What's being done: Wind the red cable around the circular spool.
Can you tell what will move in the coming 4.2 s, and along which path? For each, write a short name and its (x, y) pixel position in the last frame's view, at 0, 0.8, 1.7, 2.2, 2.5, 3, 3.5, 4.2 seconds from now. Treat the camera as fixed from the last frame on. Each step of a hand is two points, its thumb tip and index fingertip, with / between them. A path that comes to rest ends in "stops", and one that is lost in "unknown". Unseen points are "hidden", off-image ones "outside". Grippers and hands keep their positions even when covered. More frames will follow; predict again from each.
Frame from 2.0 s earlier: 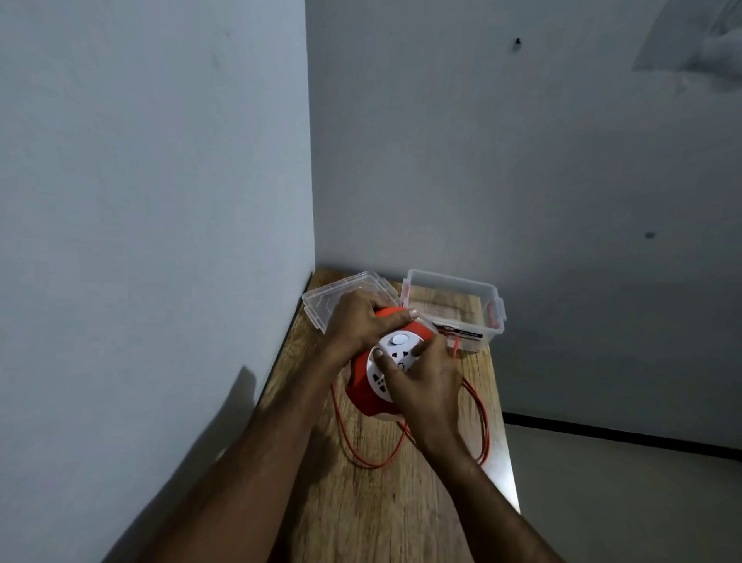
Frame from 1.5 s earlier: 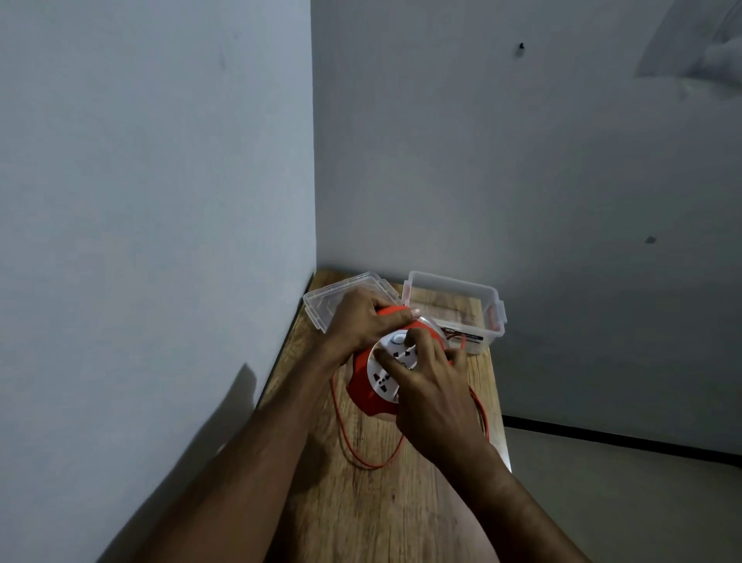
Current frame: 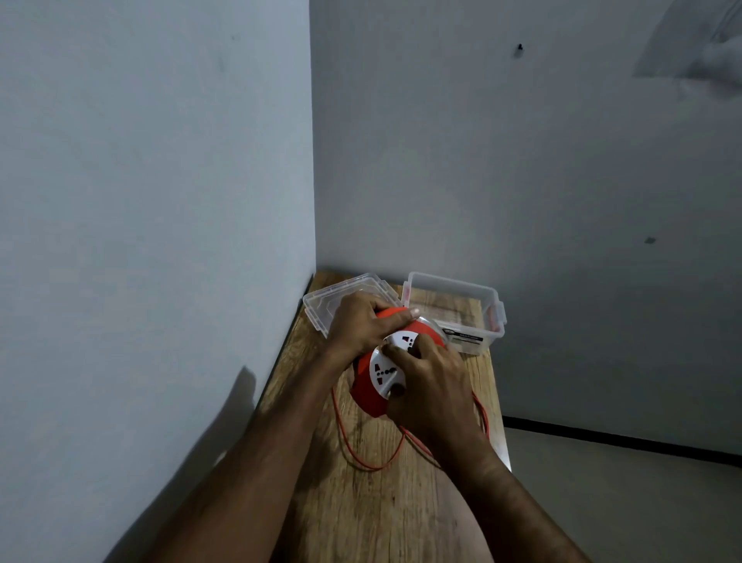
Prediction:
right hand: (380, 398)/(390, 344) (389, 351)/(409, 359) (376, 362)/(402, 334) (394, 345)/(411, 359) (391, 391)/(394, 350) (385, 398)/(401, 342) (384, 345)/(422, 344) (386, 392)/(396, 338)

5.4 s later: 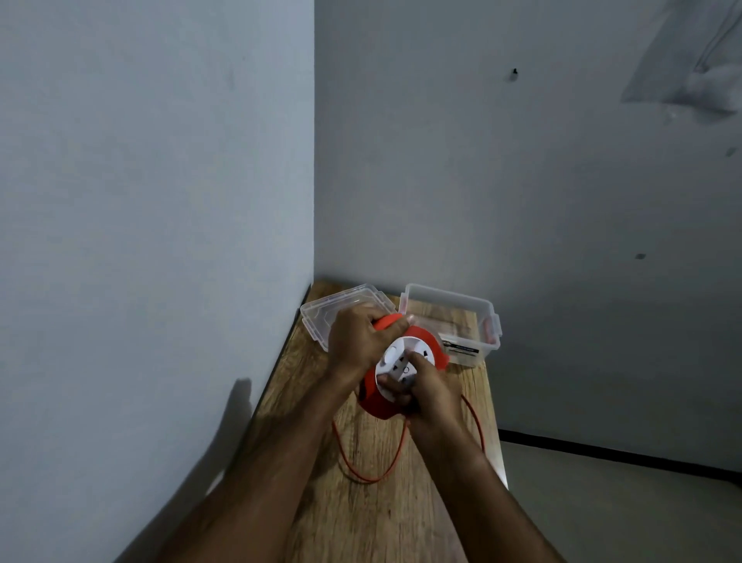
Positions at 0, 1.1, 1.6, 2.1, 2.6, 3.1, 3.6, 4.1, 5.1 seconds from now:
right hand: (407, 352)/(411, 365) (395, 346)/(411, 367) (393, 373)/(404, 356) (375, 387)/(403, 345) (388, 349)/(417, 353) (392, 372)/(406, 355) (377, 384)/(406, 345) (391, 346)/(418, 356) (376, 385)/(407, 347)

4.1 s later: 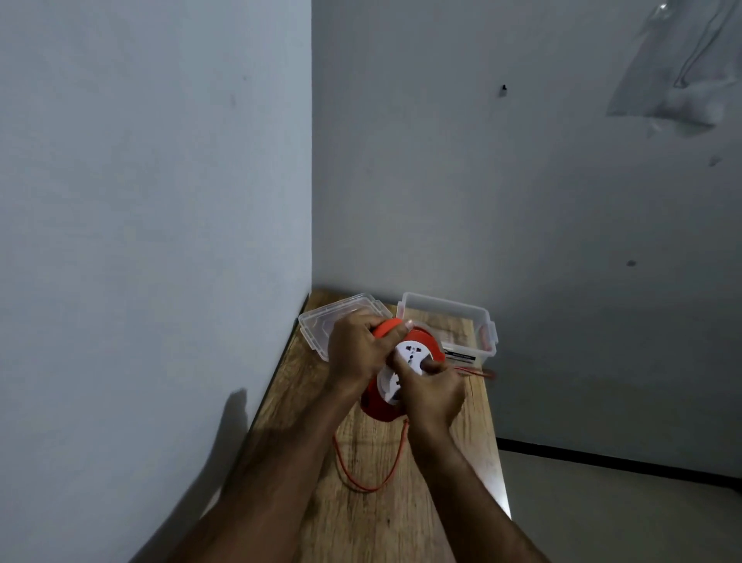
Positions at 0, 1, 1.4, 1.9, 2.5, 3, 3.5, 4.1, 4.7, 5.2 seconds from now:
left hand: (409, 318)/(393, 323) (405, 321)/(394, 328) (404, 317)/(392, 321) (394, 315)/(385, 329) (401, 316)/(392, 321) (406, 315)/(393, 323) (395, 312)/(388, 324) (402, 315)/(392, 323) (401, 312)/(390, 319) (400, 309)/(391, 313)
right hand: (388, 352)/(415, 362) (374, 392)/(403, 353) (388, 355)/(418, 355) (401, 364)/(420, 356) (374, 387)/(401, 347) (398, 347)/(413, 366) (388, 374)/(412, 351) (377, 369)/(407, 339) (403, 346)/(406, 360) (378, 379)/(410, 339)

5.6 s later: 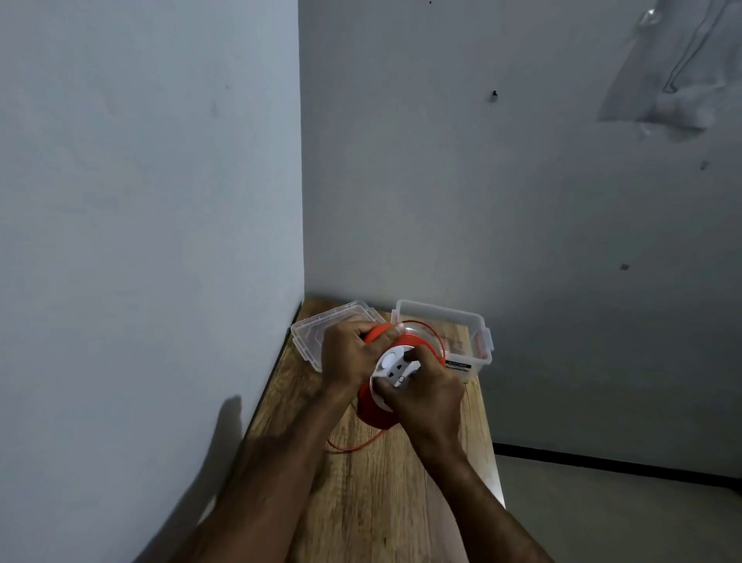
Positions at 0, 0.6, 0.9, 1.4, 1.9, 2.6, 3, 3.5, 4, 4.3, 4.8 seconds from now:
right hand: (373, 376)/(403, 349) (400, 370)/(411, 378) (377, 391)/(404, 353) (372, 390)/(398, 354) (398, 357)/(412, 382) (366, 390)/(401, 353) (373, 378)/(403, 348) (407, 353)/(409, 383) (381, 373)/(408, 349) (365, 387)/(399, 346) (377, 363)/(408, 345)

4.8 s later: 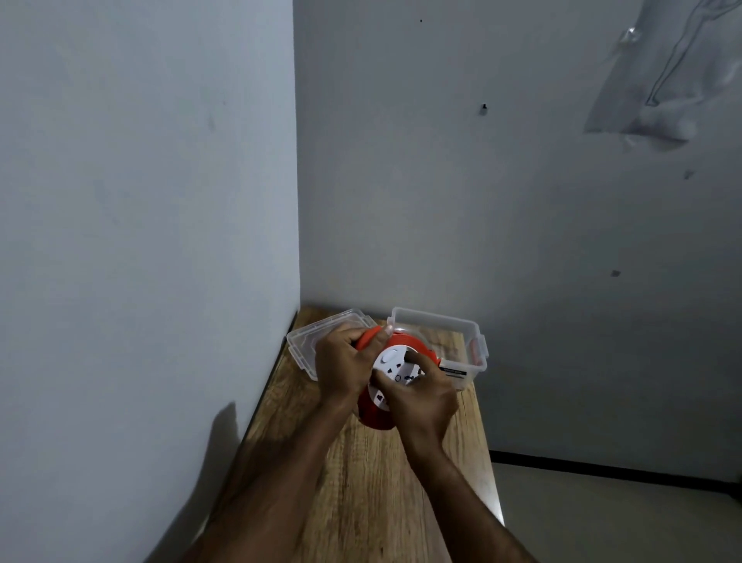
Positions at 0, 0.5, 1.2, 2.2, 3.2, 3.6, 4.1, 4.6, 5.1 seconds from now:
red and white extension cord spool: (397, 376) (393, 385) (392, 379) (390, 370) (372, 381) (332, 420) (285, 496) (276, 525) (277, 526)
left hand: (386, 326)/(377, 329) (392, 334)/(380, 345) (383, 332)/(374, 337) (373, 322)/(366, 330) (346, 329)/(343, 335) (299, 374)/(301, 387) (250, 456)/(256, 471) (247, 490)/(249, 487) (250, 489)/(255, 488)
right hand: (372, 370)/(403, 352) (397, 362)/(397, 384) (362, 390)/(393, 356) (385, 366)/(412, 353) (379, 384)/(403, 357) (351, 407)/(374, 377) (311, 466)/(324, 438) (300, 495)/(315, 461) (300, 497)/(314, 463)

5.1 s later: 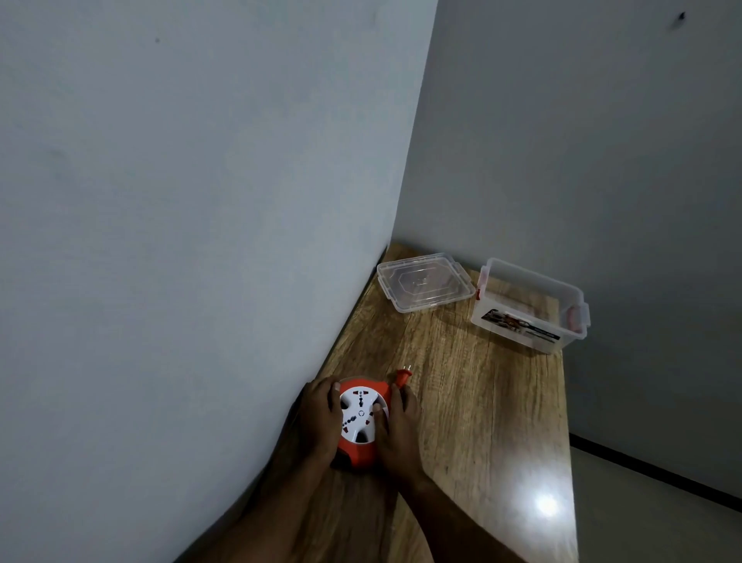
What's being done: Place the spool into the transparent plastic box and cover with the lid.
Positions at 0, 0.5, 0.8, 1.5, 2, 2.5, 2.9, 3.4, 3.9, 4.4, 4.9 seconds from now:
transparent plastic box: (530, 306) (530, 306) (530, 306) (528, 297) (524, 298) (523, 300) (529, 309) (522, 357) (503, 385) (504, 387) (509, 393)
left hand: (334, 385)/(337, 386) (372, 337)/(370, 332) (432, 306)/(433, 299) (481, 271)/(478, 273) (489, 270)/(486, 271) (484, 274)/(483, 268) (486, 283)/(484, 272) (472, 330)/(471, 313) (453, 360)/(449, 338) (452, 341)/(433, 327) (372, 331)/(357, 317)
right hand: (377, 403)/(391, 379) (418, 374)/(437, 353) (477, 342)/(495, 324) (560, 301)/(577, 293) (568, 304)/(576, 297) (570, 317)/(582, 305) (578, 329)/(588, 316) (576, 380)/(589, 362) (560, 412)/(570, 388) (560, 391)/(580, 373) (469, 349)/(487, 326)

